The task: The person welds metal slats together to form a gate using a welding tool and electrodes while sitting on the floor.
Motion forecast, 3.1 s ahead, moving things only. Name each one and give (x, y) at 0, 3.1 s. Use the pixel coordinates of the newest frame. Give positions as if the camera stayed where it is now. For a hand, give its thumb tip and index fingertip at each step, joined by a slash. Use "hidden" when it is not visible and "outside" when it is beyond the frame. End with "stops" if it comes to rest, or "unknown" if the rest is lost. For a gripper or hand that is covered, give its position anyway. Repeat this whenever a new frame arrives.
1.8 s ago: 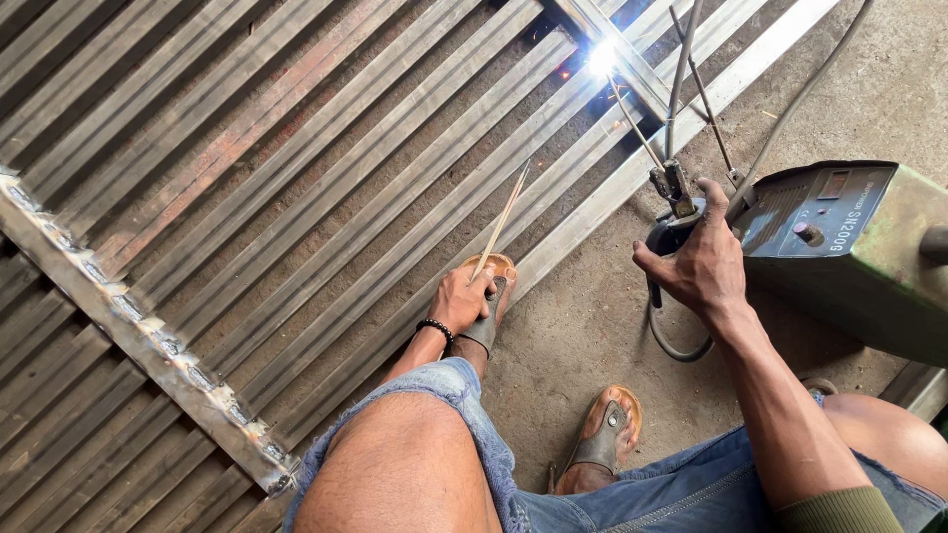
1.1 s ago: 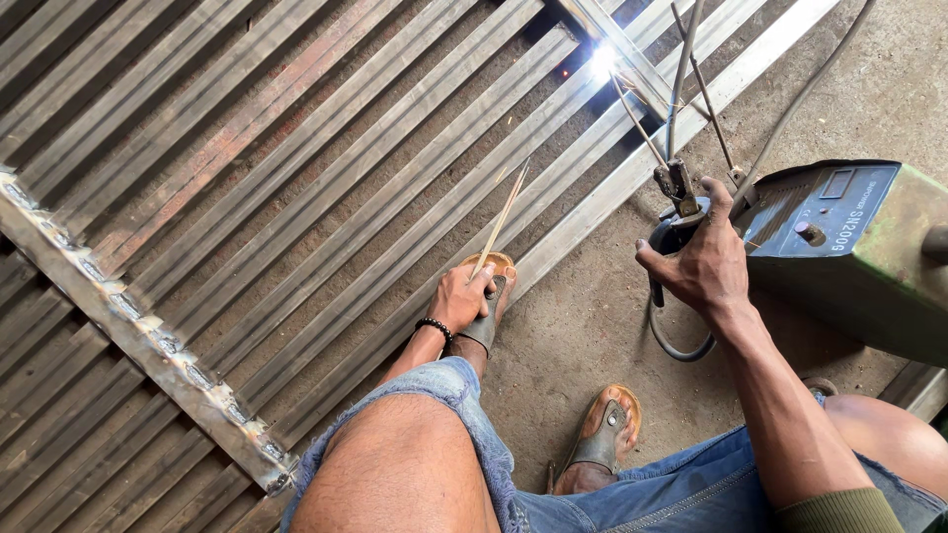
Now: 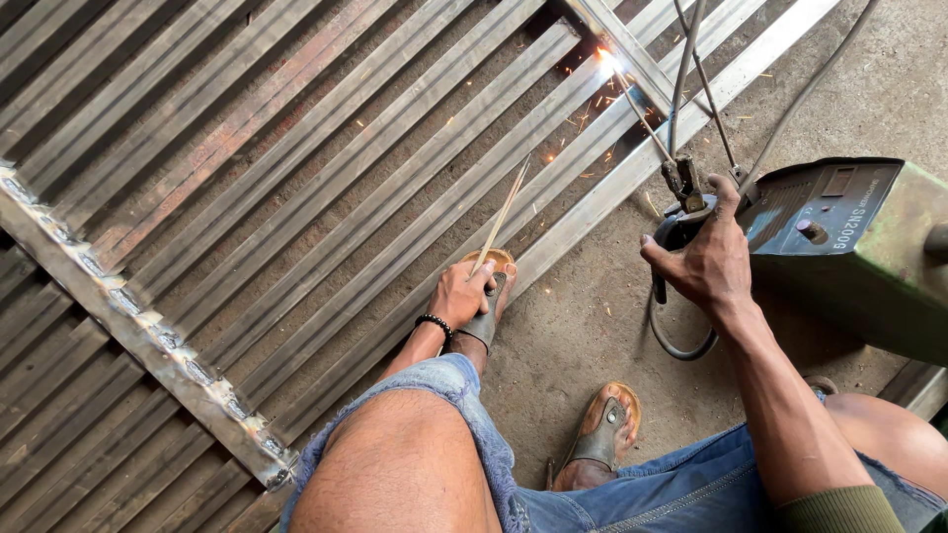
black electrode holder with welding rod: (690, 209) (704, 230)
right hand: (652, 243)/(711, 182) (666, 233)/(739, 210)

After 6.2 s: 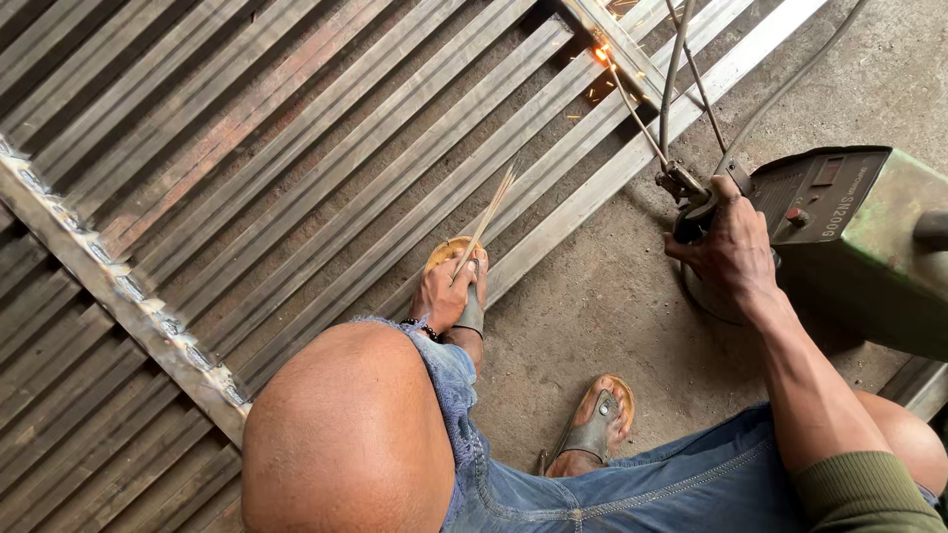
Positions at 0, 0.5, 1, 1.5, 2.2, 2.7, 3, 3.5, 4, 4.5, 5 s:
black electrode holder with welding rod: (693, 204) (693, 204) (701, 200) (709, 203) (707, 204) (707, 201) (714, 200) (709, 201) (707, 198) (687, 199) (684, 203)
right hand: (669, 243)/(712, 182) (668, 247)/(713, 181) (668, 235)/(721, 180) (671, 224)/(729, 182) (669, 224)/(726, 182) (671, 221)/(729, 181) (678, 212)/(737, 175) (667, 217)/(727, 179) (665, 216)/(726, 180) (651, 228)/(705, 182) (647, 234)/(700, 182)

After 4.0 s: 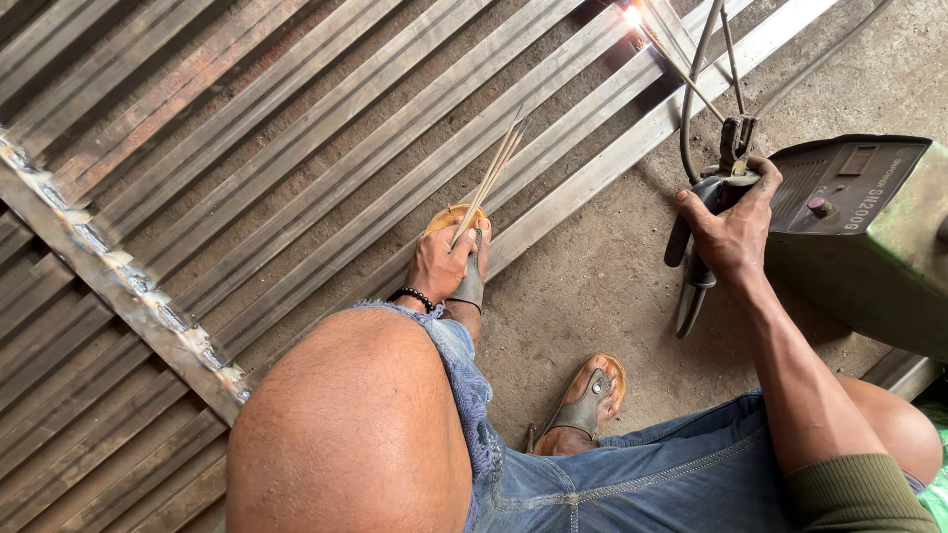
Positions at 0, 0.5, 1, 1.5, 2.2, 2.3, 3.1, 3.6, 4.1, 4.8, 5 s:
black electrode holder with welding rod: (729, 179) (709, 178) (706, 182) (711, 179) (727, 189) (734, 191) (739, 191) (745, 199) (738, 203) (744, 203) (746, 199)
right hand: (681, 195)/(750, 161) (667, 206)/(731, 160) (662, 213)/(726, 160) (668, 207)/(732, 160) (679, 214)/(752, 172) (684, 215)/(760, 175) (691, 210)/(761, 174) (703, 216)/(776, 180) (701, 233)/(772, 183) stops

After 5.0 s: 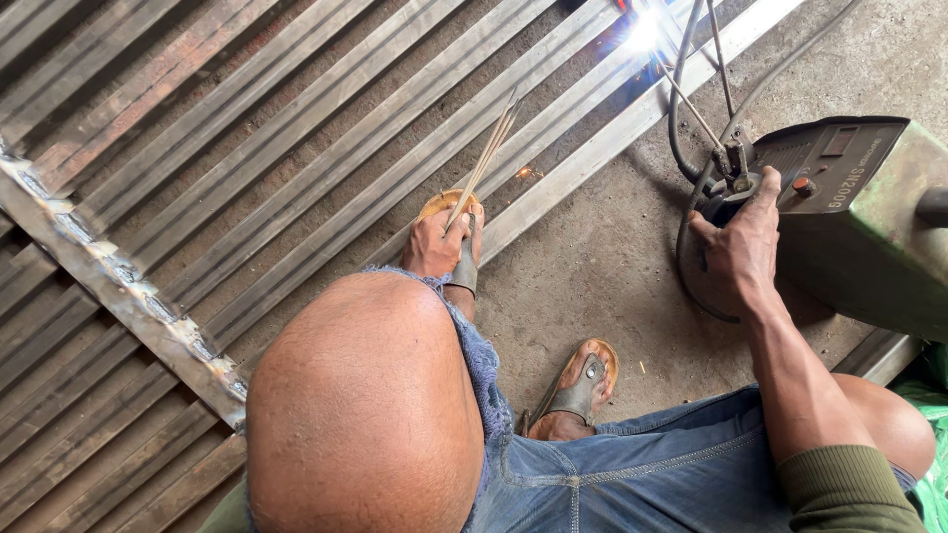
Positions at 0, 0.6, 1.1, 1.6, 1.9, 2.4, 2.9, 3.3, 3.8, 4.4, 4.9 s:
black electrode holder with welding rod: (733, 188) (737, 184) (726, 182) (722, 185) (722, 184) (724, 181) (699, 179) (690, 184) (680, 189) (672, 188) (691, 200)
right hand: (693, 216)/(764, 169) (694, 211)/(765, 168) (684, 213)/(761, 165) (680, 221)/(754, 165) (681, 220)/(754, 164) (681, 216)/(757, 163) (654, 210)/(730, 156) (645, 208)/(717, 166) (636, 212)/(709, 167) (628, 207)/(703, 166) (653, 203)/(712, 186)

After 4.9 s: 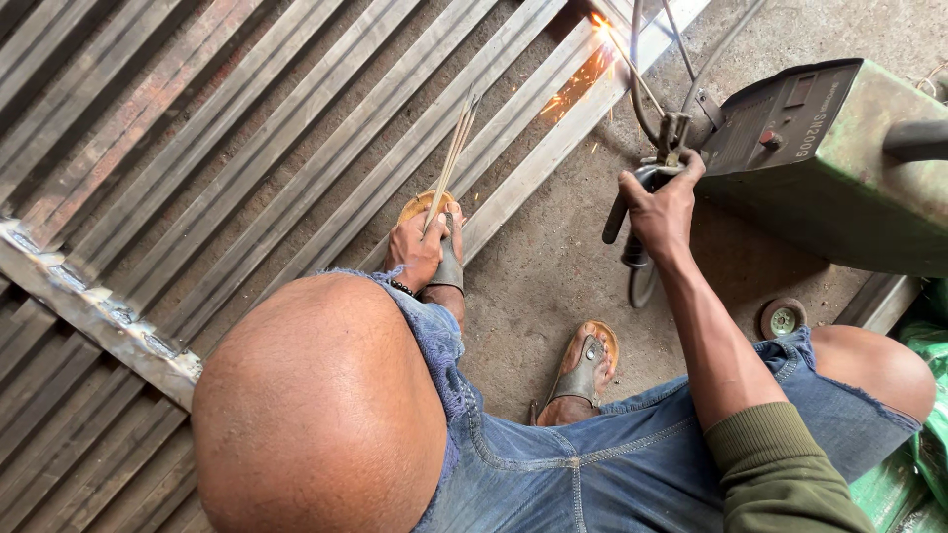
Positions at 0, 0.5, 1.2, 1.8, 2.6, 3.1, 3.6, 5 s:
black electrode holder with welding rod: (661, 169) (656, 175) (642, 182) (628, 178) (622, 176) (619, 173) (603, 154) (583, 124)
left hand: (443, 214)/(448, 228) (444, 214)/(448, 230) (443, 216)/(448, 232) (443, 215)/(446, 229) (444, 217)/(444, 220) (444, 218)/(442, 214) stops
right hand: (625, 177)/(680, 152) (615, 181)/(675, 162) (606, 202)/(670, 163) (592, 199)/(652, 155) (589, 202)/(648, 151) (586, 200)/(643, 149) (567, 182)/(632, 123) (565, 160)/(600, 89)

